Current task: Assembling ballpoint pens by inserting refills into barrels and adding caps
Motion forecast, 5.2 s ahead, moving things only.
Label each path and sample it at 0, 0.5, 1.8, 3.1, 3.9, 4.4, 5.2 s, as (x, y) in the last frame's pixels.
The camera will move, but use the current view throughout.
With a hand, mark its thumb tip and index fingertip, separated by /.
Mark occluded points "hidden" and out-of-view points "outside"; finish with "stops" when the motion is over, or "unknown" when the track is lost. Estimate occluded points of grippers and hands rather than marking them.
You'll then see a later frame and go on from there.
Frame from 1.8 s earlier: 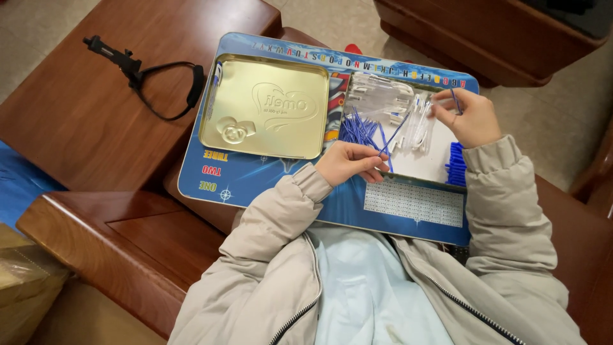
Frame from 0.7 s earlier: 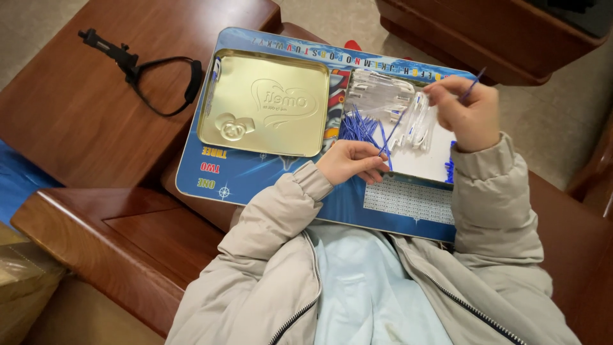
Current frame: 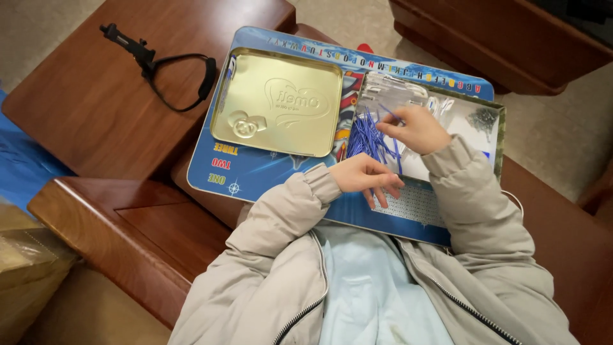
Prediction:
blue pen refill: (391, 113) (454, 95) (529, 110) hidden (427, 174) (447, 151) (438, 150)
clear pen barrel with white clip: (227, 81) (227, 81) (227, 81) (361, 141) (393, 149) (401, 159) (402, 163)
blue pen plunger cap: hidden hidden hidden hidden (381, 123) (391, 143) (409, 149)
left hand: (397, 181)/(403, 187) (395, 179)/(404, 187) (299, 114)/(299, 96) (349, 144)/(359, 121) (385, 141)/(381, 132) (399, 162)/(397, 146) (403, 171)/(401, 154)
right hand: (379, 126)/(381, 125) (438, 97)/(433, 96) (521, 110)/(514, 126) (487, 132)/(470, 125) (404, 154)/(394, 142) (422, 146)/(401, 151) (406, 150)/(407, 142)

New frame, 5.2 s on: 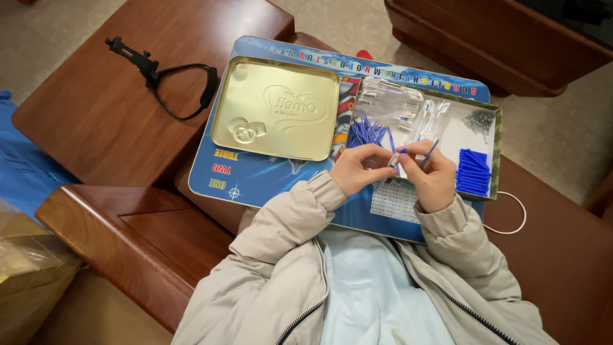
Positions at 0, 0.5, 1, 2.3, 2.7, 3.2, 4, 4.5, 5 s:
blue pen refill: (430, 152) hidden hidden (470, 153) (463, 124) (451, 121) (438, 117) (451, 104) (438, 117)
clear pen barrel with white clip: (392, 164) (393, 199) (393, 199) (421, 159) (438, 121) (487, 88) (432, 137) hidden hidden
blue pen plunger cap: (402, 151) (455, 141) (475, 168) hidden hidden hidden hidden hidden hidden
blue pen refill: hidden hidden hidden (408, 158) (412, 143) (384, 119) (386, 116) (396, 132) (403, 132)
left hand: (397, 174)/(395, 157) (398, 200)/(405, 192) (398, 200)/(406, 192) (390, 163)/(396, 153) (391, 167)/(398, 164) (377, 146)/(384, 143) (375, 145)/(379, 140) (384, 155)/(388, 154) (385, 157)/(388, 157)
right hand: (399, 153)/(399, 145) (460, 136)/(453, 136) (474, 175)/(471, 167) (436, 168)/(434, 158) (429, 127)/(428, 120) (485, 99)/(502, 71) (431, 124)/(436, 139) (432, 108)/(416, 104) (410, 122)/(408, 120)

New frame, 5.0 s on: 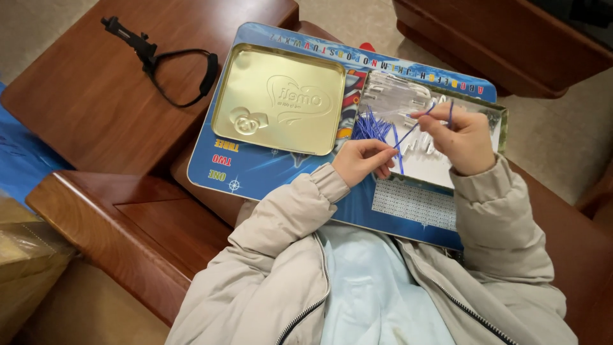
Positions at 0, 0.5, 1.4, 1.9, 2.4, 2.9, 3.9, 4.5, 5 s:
blue pen refill: (451, 114) (391, 117) (513, 100) hidden hidden hidden hidden hidden hidden
blue pen refill: (413, 127) (383, 141) hidden hidden hidden hidden hidden hidden hidden
left hand: (393, 153)/(396, 153) (399, 215)/(405, 221) (402, 216)/(412, 218) (401, 218)/(412, 216) (402, 218)/(411, 216) (401, 219)/(411, 216) (396, 185)/(409, 178) (383, 164)/(389, 194) (387, 163)/(398, 185)
right hand: (422, 118)/(419, 116) (380, 122)/(394, 141) (502, 107)/(500, 111) (369, 140)/(382, 147) (372, 142)/(374, 133) (369, 150)/(371, 131) (387, 173)/(375, 155) (477, 118)/(474, 109) (471, 138)/(474, 146)

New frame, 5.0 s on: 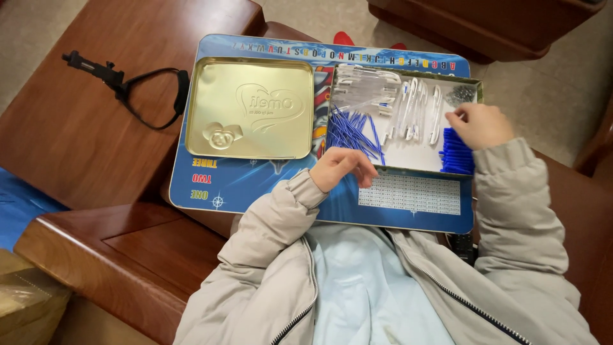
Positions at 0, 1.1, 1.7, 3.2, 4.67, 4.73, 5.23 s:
left hand: (358, 155)/(374, 175) (363, 156)/(361, 188) (365, 156)/(376, 177) (403, 207)/(407, 150) (356, 210)/(337, 220) (366, 216)/(339, 227) (417, 216)/(402, 207)
right hand: (446, 115)/(451, 122) (441, 115)/(435, 105) (461, 106)/(469, 144) (407, 160)/(393, 189) (373, 201)/(351, 211) (376, 215)/(353, 223) (387, 224)/(350, 240)

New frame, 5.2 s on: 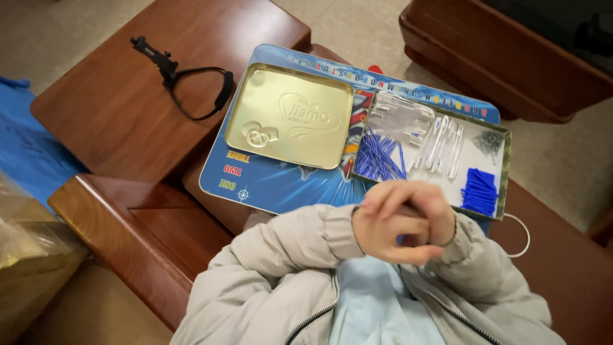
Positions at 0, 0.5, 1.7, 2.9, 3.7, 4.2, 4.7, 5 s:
clear pen barrel with white clip: hidden hidden (412, 155) (423, 154) (421, 155) (414, 164) (384, 183) (379, 180)
left hand: (436, 247)/(421, 237) (445, 278)/(432, 256) (407, 239)/(431, 232) (371, 157)/(379, 165) (372, 156)/(379, 165) (374, 156)/(385, 164) (387, 174)/(390, 169) (386, 171)/(382, 170)
right hand: (428, 236)/(383, 249) (416, 189)/(389, 210) (370, 260)/(363, 251) (420, 149)/(422, 146) (422, 153)/(427, 150) (413, 157)/(408, 150) (395, 185)/(384, 186) (464, 138)/(469, 136)

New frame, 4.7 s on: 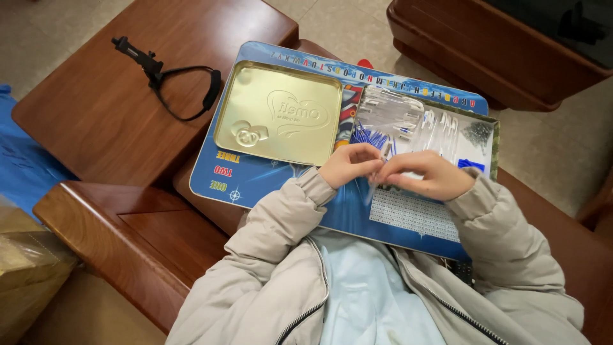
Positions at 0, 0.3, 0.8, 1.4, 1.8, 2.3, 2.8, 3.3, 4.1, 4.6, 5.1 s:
clear pen barrel with white clip: (377, 172) (372, 170) (372, 168) (371, 167) (375, 165) (376, 162) (377, 162) (370, 154) (371, 155) (369, 153) (362, 147)
small metal spring: hidden hidden hidden hidden (481, 114) (405, 154) (394, 157) hidden hidden hidden hidden
left hand: (380, 164)/(383, 159) (379, 161)/(375, 161) (379, 160)/(376, 160) (379, 161)/(377, 161) (381, 167)/(388, 149) (386, 164)/(395, 154) (385, 163)/(394, 155) (379, 154)/(384, 143) (380, 153)/(384, 143) (380, 153)/(383, 142) (376, 146)/(378, 136)
right hand: (388, 174)/(378, 176) (454, 126)/(459, 124) (462, 134)/(469, 131) (476, 128)/(475, 132) (481, 113)/(484, 113) (408, 154)/(407, 148) (398, 161)/(394, 154) (400, 171)/(401, 163) (396, 164)/(397, 159) (385, 160)/(391, 162) (406, 152)/(405, 144)

